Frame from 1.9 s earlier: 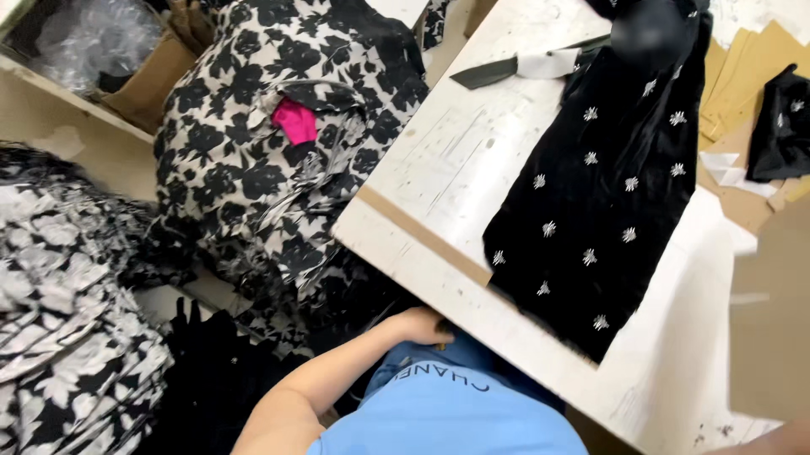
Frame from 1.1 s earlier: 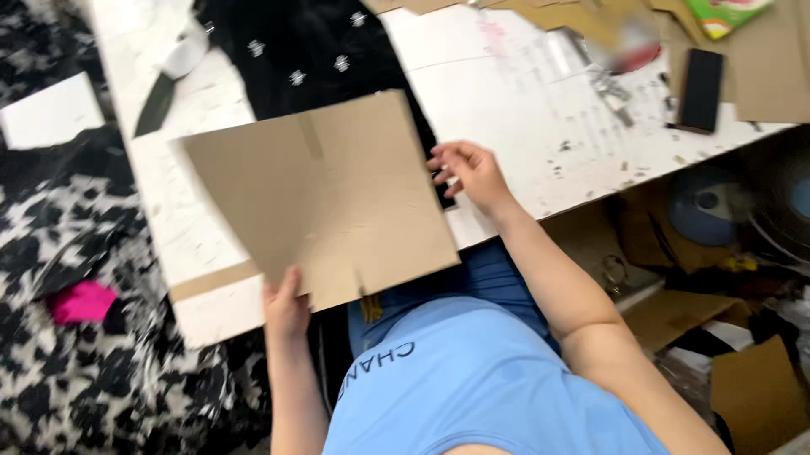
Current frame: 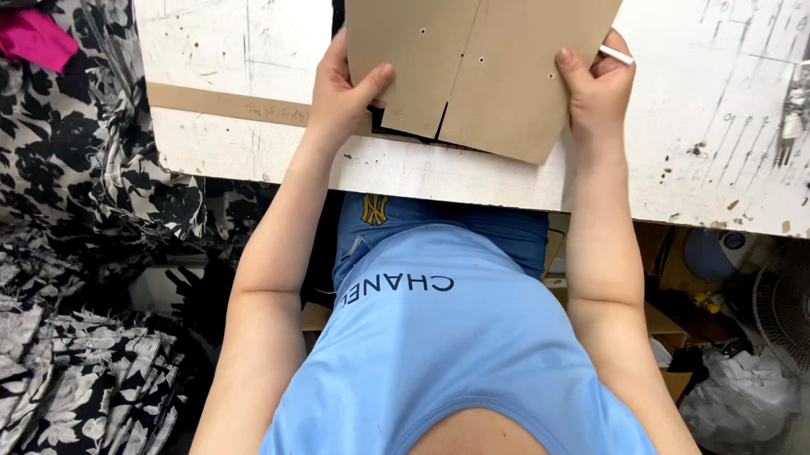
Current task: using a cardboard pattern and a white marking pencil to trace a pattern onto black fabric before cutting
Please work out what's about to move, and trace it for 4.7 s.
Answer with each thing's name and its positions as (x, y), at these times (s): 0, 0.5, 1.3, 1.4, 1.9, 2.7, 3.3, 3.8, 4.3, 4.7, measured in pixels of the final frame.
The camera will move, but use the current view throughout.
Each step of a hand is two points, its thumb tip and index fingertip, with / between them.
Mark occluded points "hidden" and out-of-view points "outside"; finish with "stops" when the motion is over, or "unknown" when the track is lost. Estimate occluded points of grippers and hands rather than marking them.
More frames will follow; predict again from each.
brown cardboard pattern with slits: (471, 57) (446, 63) (447, 27) (447, 19) outside (451, 6) (467, 21) outside (487, 4) (453, 24)
white marking pencil: (616, 54) (573, 52) (565, 58) (561, 58) (563, 50) (550, 54) (551, 49) (642, 41) (585, 41) (561, 35)
left hand: (385, 66)/(378, 36) (396, 114)/(327, 22) (409, 115)/(425, 116) (413, 117)/(424, 116) (415, 119)/(415, 67) (414, 105)/(418, 68) (326, 74)/(325, 62) (304, 87)/(309, 79) (312, 85)/(331, 70) (309, 65)/(312, 56)
right hand: (552, 51)/(569, 28) (528, 40)/(541, 33) (528, 43)/(558, 21) (532, 45)/(566, 13) (534, 43)/(568, 10) (522, 49)/(554, 11) (534, 46)/(566, 16) (628, 10)/outside (561, 15)/(569, 11) (530, 14)/(537, 11)

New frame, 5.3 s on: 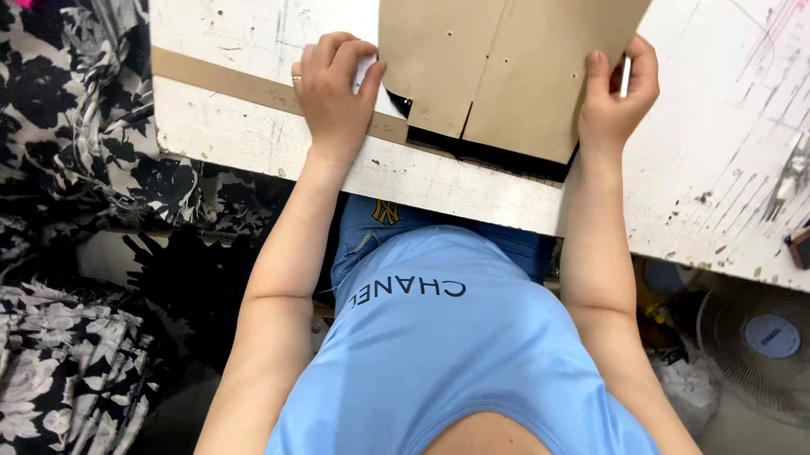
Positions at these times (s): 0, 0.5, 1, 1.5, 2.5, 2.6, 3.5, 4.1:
brown cardboard pattern with slits: (500, 57) (500, 54) (501, 43) (503, 55) (496, 70) (496, 69) (501, 65) (512, 36)
left hand: (381, 64)/(370, 58) (388, 56)/(392, 45) (381, 57)/(392, 46) (372, 55)/(390, 31) (393, 67)/(397, 53) (391, 67)/(398, 52) (430, 75)/(437, 74) (463, 116)/(461, 69)
right hand: (599, 50)/(613, 41) (593, 58)/(605, 57) (586, 59)/(616, 35) (590, 56)/(623, 32) (593, 57)/(618, 45) (592, 59)/(617, 47) (593, 62)/(621, 44) (601, 61)/(632, 30)

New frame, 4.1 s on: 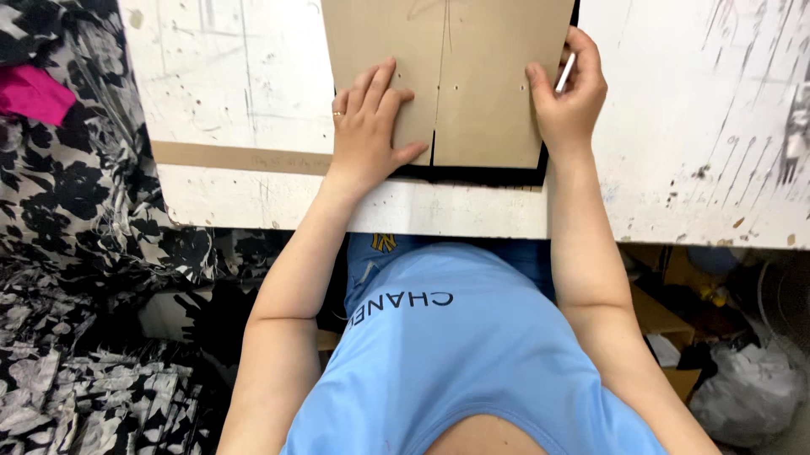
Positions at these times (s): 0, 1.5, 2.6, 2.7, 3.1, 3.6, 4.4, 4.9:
brown cardboard pattern with slits: (445, 66) (444, 32) (444, 32) (444, 32) (432, 24) (424, 58) (445, 44) (445, 44)
white marking pencil: (566, 72) (574, 39) outside outside outside outside outside outside
left hand: (423, 144)/(408, 104) (427, 153)/(420, 71) (431, 155)/(422, 72) (429, 153)/(422, 70) (426, 149)/(421, 68) (418, 118)/(416, 68) (425, 145)/(420, 68) (420, 145)/(414, 63)
right hand: (538, 68)/(557, 35) (542, 36)/(577, 7) outside outside outside outside outside outside

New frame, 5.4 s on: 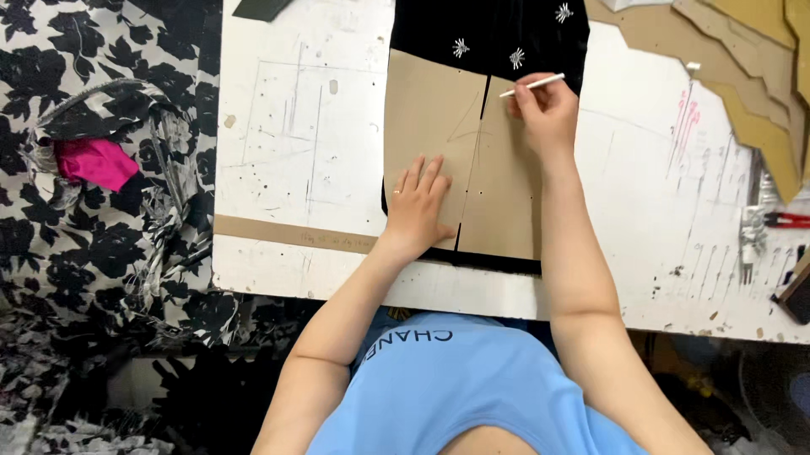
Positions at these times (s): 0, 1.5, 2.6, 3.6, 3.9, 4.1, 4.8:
white marking pencil: (534, 85) (459, 163) (492, 184) (559, 196) (546, 199) (556, 173) (578, 127)
left hand: (451, 239)/(445, 187) (447, 241)/(441, 193) (462, 211)/(450, 196) (467, 212)/(446, 193) (467, 212)/(446, 192) (467, 211)/(446, 191) (469, 209)/(465, 171)
right hand: (523, 85)/(523, 86) (448, 169)/(443, 164) (485, 189)/(482, 189) (547, 199)/(544, 198) (538, 198)/(536, 200) (535, 176)/(555, 193) (567, 89)/(563, 102)

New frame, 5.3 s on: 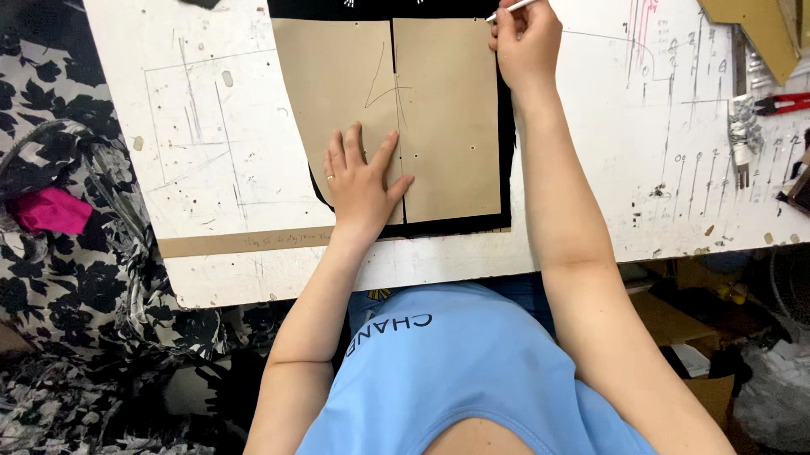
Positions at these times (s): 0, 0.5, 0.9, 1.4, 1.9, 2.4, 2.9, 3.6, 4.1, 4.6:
white marking pencil: (513, 8) (499, 5) (572, 30) (740, 190) hidden hidden hidden outside hidden hidden
stack of tan and yellow cardboard patterns: (757, 28) (757, 28) (757, 28) (757, 28) (757, 28) (757, 28) (757, 28) outside hidden hidden
left hand: (411, 175)/(395, 135) (433, 169)/(461, 127) (478, 144)/(480, 95) (495, 161)/(500, 90) (460, 126)/(472, 57) (497, 145)/(494, 70) (492, 145)/(498, 70) (486, 144)/(490, 73) (494, 147)/(490, 75) (481, 154)/(483, 85)
right hand: (506, 7)/(504, 7) (484, 9)/(494, 27) (564, 18)/outside (745, 174)/(784, 174) outside outside unknown

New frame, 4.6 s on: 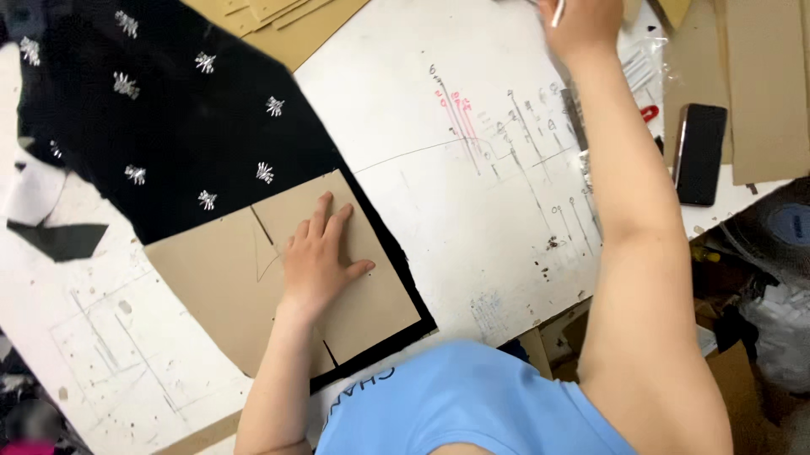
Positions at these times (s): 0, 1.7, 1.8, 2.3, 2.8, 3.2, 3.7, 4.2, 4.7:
white marking pencil: hidden (456, 48) (423, 97) (365, 159) (379, 211) (411, 247) (415, 276) (431, 356) (339, 378)
white tailor's chalk piece: hidden hidden (382, 113) (362, 176) (345, 232) (373, 268) (382, 298) (390, 379) (299, 414)
left hand: (369, 265)/(345, 209) (364, 265)/(343, 206) (369, 265)/(346, 206) (368, 270)/(346, 197) (371, 268)/(344, 207) (369, 266)/(358, 227) (387, 310)/(367, 252) (386, 312)/(363, 252) (385, 298)/(373, 254)

